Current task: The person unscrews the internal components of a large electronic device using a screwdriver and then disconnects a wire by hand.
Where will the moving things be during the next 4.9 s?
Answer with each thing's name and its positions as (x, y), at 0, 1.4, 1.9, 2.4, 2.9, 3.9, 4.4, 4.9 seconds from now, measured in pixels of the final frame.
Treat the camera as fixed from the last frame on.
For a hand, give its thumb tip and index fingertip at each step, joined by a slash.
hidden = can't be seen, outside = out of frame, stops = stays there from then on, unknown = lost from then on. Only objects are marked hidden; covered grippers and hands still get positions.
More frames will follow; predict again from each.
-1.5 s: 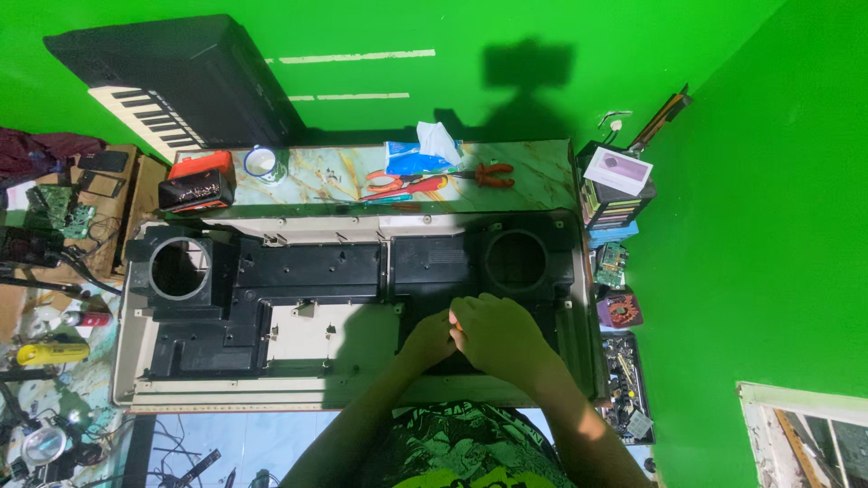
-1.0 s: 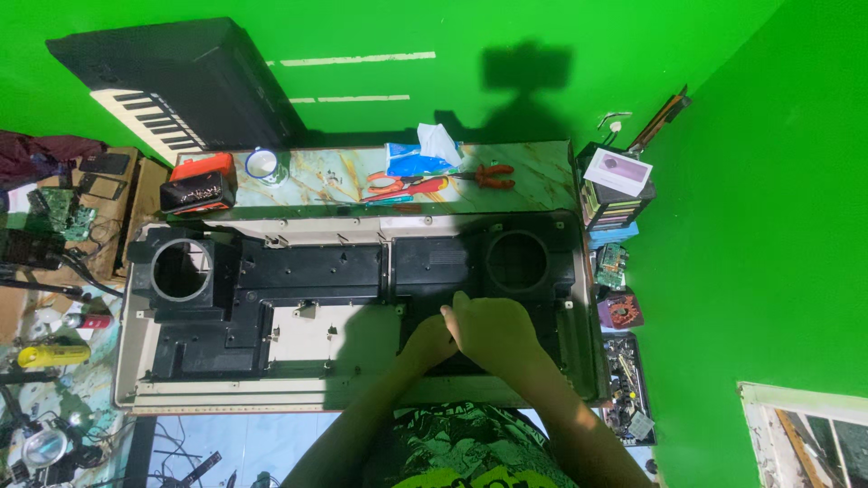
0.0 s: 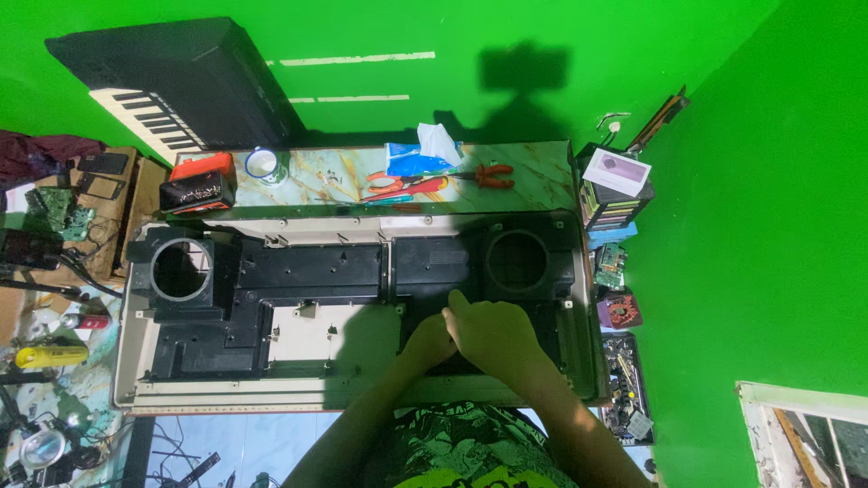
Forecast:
right hand: (446, 316)/(460, 313) (453, 321)/(463, 308) (457, 321)/(466, 307) (461, 318)/(477, 306) (457, 325)/(465, 316) (455, 327)/(458, 314) (455, 319)/(465, 317) (452, 330)/(453, 309)

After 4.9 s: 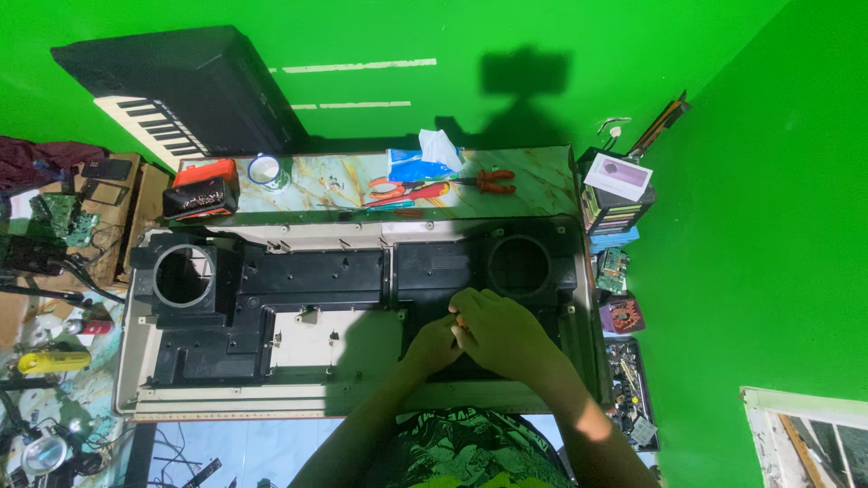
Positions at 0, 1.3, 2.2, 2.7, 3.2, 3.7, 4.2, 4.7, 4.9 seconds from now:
orange-handled long screwdriver: (458, 321) (461, 320) (457, 324) (458, 314) (448, 317) (438, 320) (432, 319) (451, 327) (451, 327)
left hand: (466, 341)/(464, 330) (466, 347)/(463, 333) (451, 337)/(450, 329) (447, 328)/(448, 327) (447, 335)/(447, 330) (447, 337)/(445, 328) (449, 340)/(447, 333) (452, 330)/(454, 327) (444, 324)/(450, 323)
right hand: (456, 332)/(457, 310) (454, 330)/(462, 317) (447, 333)/(457, 318) (463, 333)/(475, 317) (477, 328)/(481, 316) (466, 339)/(472, 327) (470, 352)/(472, 335) (456, 338)/(455, 329) (449, 333)/(451, 326)

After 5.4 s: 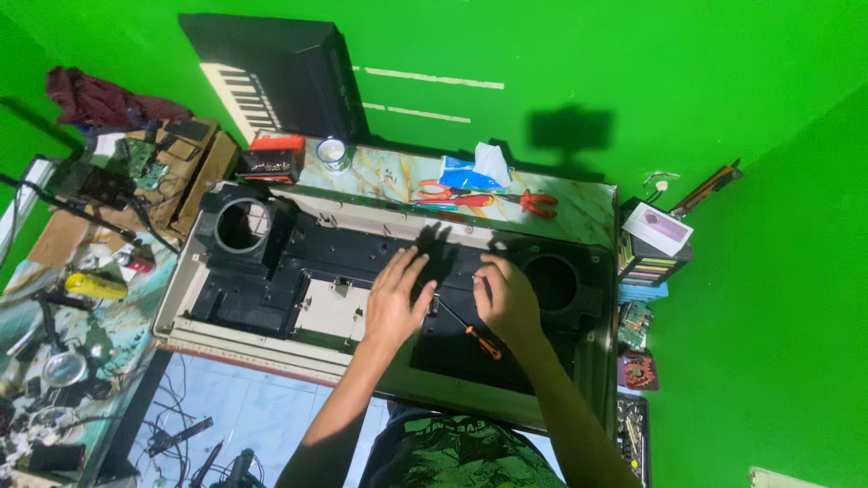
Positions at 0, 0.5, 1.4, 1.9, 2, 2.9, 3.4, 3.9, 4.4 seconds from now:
left hand: (432, 284)/(423, 257) (376, 297)/(356, 266) (85, 219)/(62, 187) (137, 167)/(125, 139) (140, 155)/(126, 126) (189, 108)/(186, 96) (207, 119)/(206, 101) (204, 116)/(207, 100) (183, 106)/(180, 86)
right hand: (478, 282)/(481, 277) (420, 286)/(424, 280) (112, 196)/(115, 188) (163, 149)/(163, 139) (164, 136)/(164, 128) (213, 108)/(214, 102) (229, 121)/(231, 118) (225, 124)/(229, 118) (195, 108)/(197, 98)

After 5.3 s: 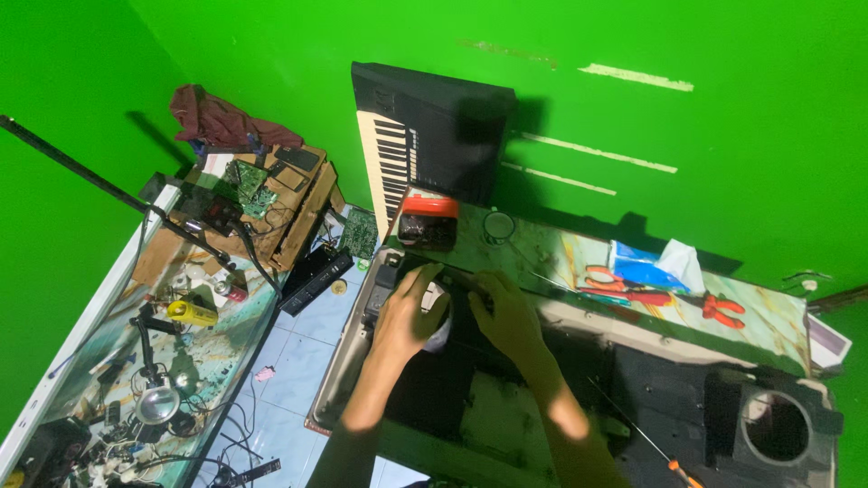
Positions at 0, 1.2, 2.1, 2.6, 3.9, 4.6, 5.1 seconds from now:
orange-handled long screwdriver: (655, 447) (655, 447) (669, 458) (655, 453) (648, 447) (677, 461) (710, 480)
left hand: (443, 301)/(436, 264) (665, 454)/(672, 420) outside outside/(722, 487) outside outside (723, 485)/(736, 474)
right hand: (473, 297)/(475, 279) (697, 466)/(705, 448) outside outside outside outside outside

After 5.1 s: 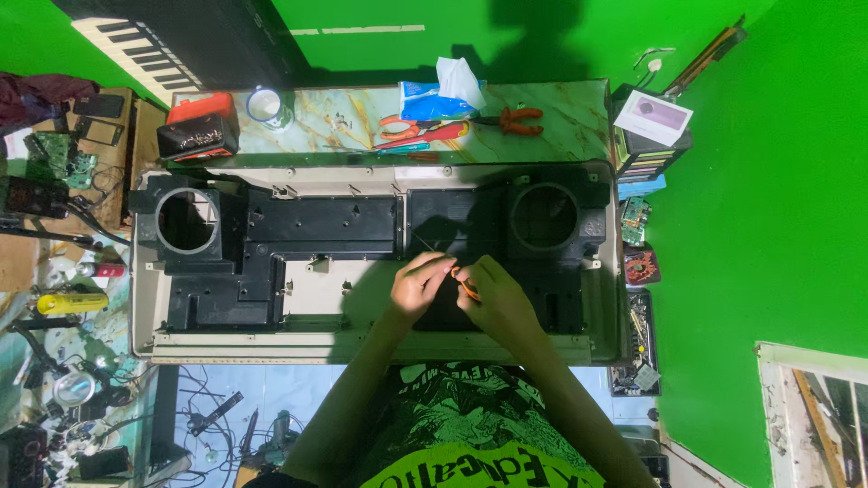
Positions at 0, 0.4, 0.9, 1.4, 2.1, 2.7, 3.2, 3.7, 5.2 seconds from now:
orange-handled long screwdriver: (454, 271) (454, 285) (476, 272) (463, 282) (445, 302) (530, 305) (569, 277) (568, 279) hidden
left hand: (445, 270)/(450, 259) (445, 276)/(448, 264) (429, 273)/(429, 263) (443, 288)/(446, 275) (443, 308)/(446, 293) (501, 310)/(503, 292) (533, 304)/(534, 289) (523, 290)/(526, 281) (532, 293)/(536, 285)
right hand: (460, 294)/(462, 274) (443, 295)/(447, 268) (464, 285)/(462, 264) (464, 278)/(451, 286) (452, 307)/(446, 312) (539, 308)/(533, 315) (578, 299)/(576, 309) (579, 288)/(580, 298) (576, 286)/(578, 300)

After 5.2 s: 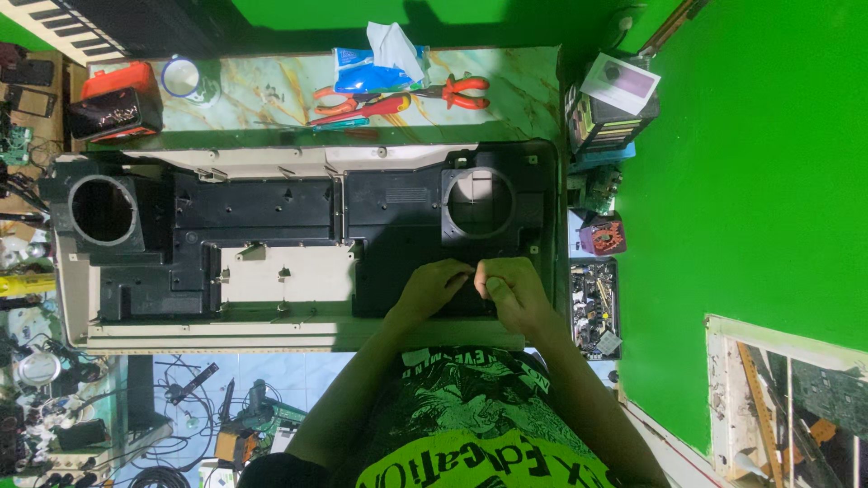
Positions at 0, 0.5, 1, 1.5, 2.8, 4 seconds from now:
right hand: (486, 282)/(492, 294) (476, 287)/(485, 299) (470, 300)/(473, 292) (445, 289)/(466, 278) (467, 280)/(485, 274) (463, 289)/(487, 282)

